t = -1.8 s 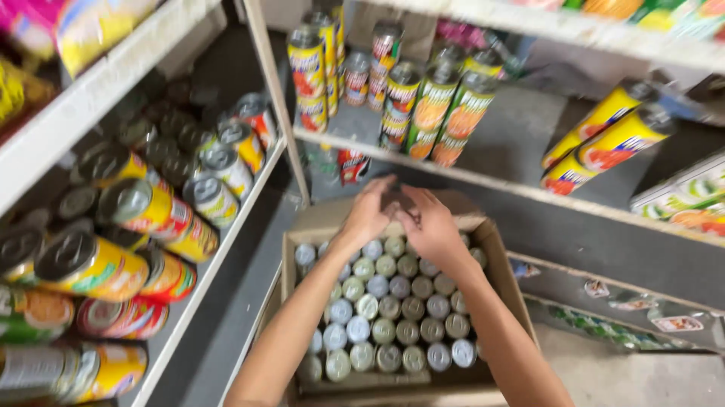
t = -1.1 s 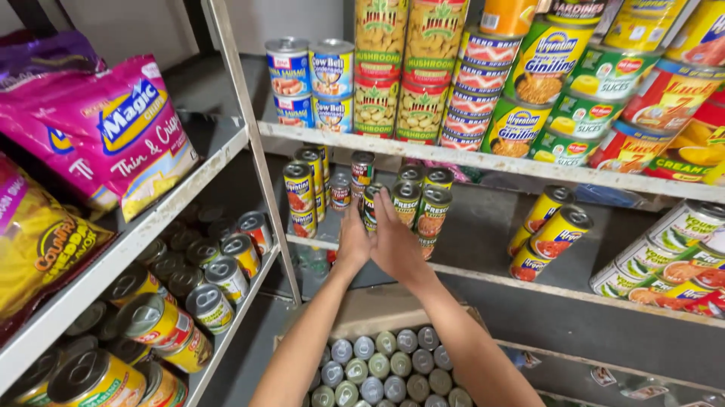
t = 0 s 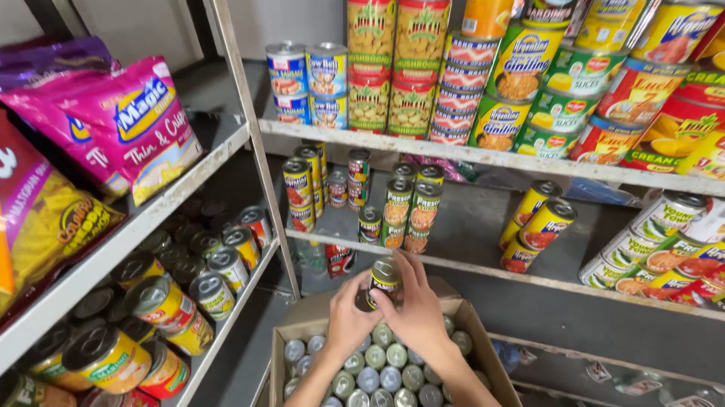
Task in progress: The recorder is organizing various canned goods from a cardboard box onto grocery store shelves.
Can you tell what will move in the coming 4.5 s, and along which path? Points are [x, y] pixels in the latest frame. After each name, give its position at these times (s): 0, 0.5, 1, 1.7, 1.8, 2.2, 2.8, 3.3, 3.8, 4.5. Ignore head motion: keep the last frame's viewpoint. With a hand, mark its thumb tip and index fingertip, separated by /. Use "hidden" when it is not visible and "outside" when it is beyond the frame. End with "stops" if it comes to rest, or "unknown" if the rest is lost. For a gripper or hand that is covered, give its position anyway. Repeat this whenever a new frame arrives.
small black and yellow sardine can: [381, 284] [400, 381] outside outside outside outside outside outside outside outside
left hand: [384, 302]/[370, 270] outside/[390, 367] outside outside outside outside outside outside outside outside
right hand: [377, 295]/[395, 251] [395, 389]/[402, 352] outside outside outside outside outside outside outside outside

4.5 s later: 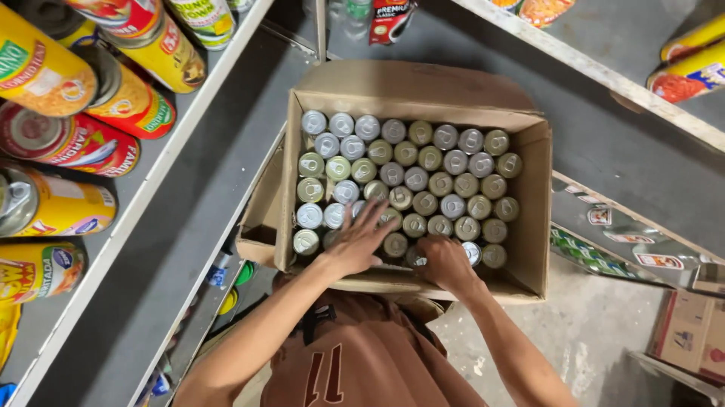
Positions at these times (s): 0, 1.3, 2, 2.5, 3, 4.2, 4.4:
left hand: [376, 262]/[398, 217] [418, 277]/[455, 256] [436, 257]/[467, 243] [437, 277]/[463, 240] [447, 155]/[447, 108] [445, 12]/outside [442, 11]/outside
right hand: [417, 272]/[421, 253] [489, 270]/[500, 239] [476, 272]/[477, 221] [463, 278]/[470, 219] [450, 179]/[467, 143] [461, 3]/outside [456, 2]/outside

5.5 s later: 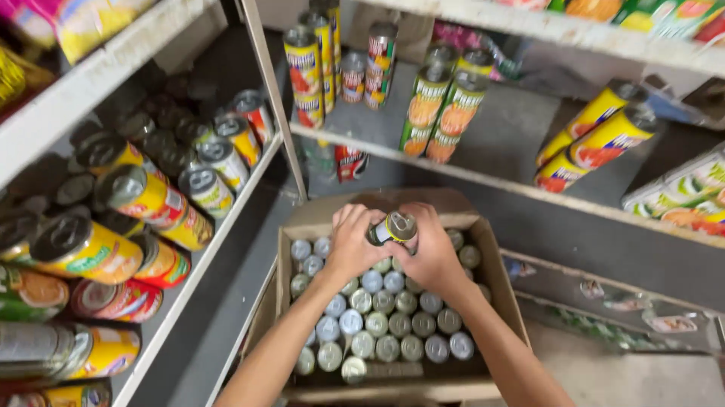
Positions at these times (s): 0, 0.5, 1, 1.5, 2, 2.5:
small black and yellow sardine can: [392, 230] [414, 319] [410, 364] [412, 363] [413, 367] [412, 375]
left hand: [394, 247]/[382, 220] [411, 341]/[400, 308] [394, 367]/[394, 345] [384, 368]/[403, 339] [379, 360]/[399, 344] [379, 359]/[399, 335]
right hand: [390, 249]/[402, 214] [405, 336]/[408, 296] [403, 360]/[405, 348] [406, 365]/[409, 342] [425, 385]/[401, 355] [417, 389]/[398, 377]

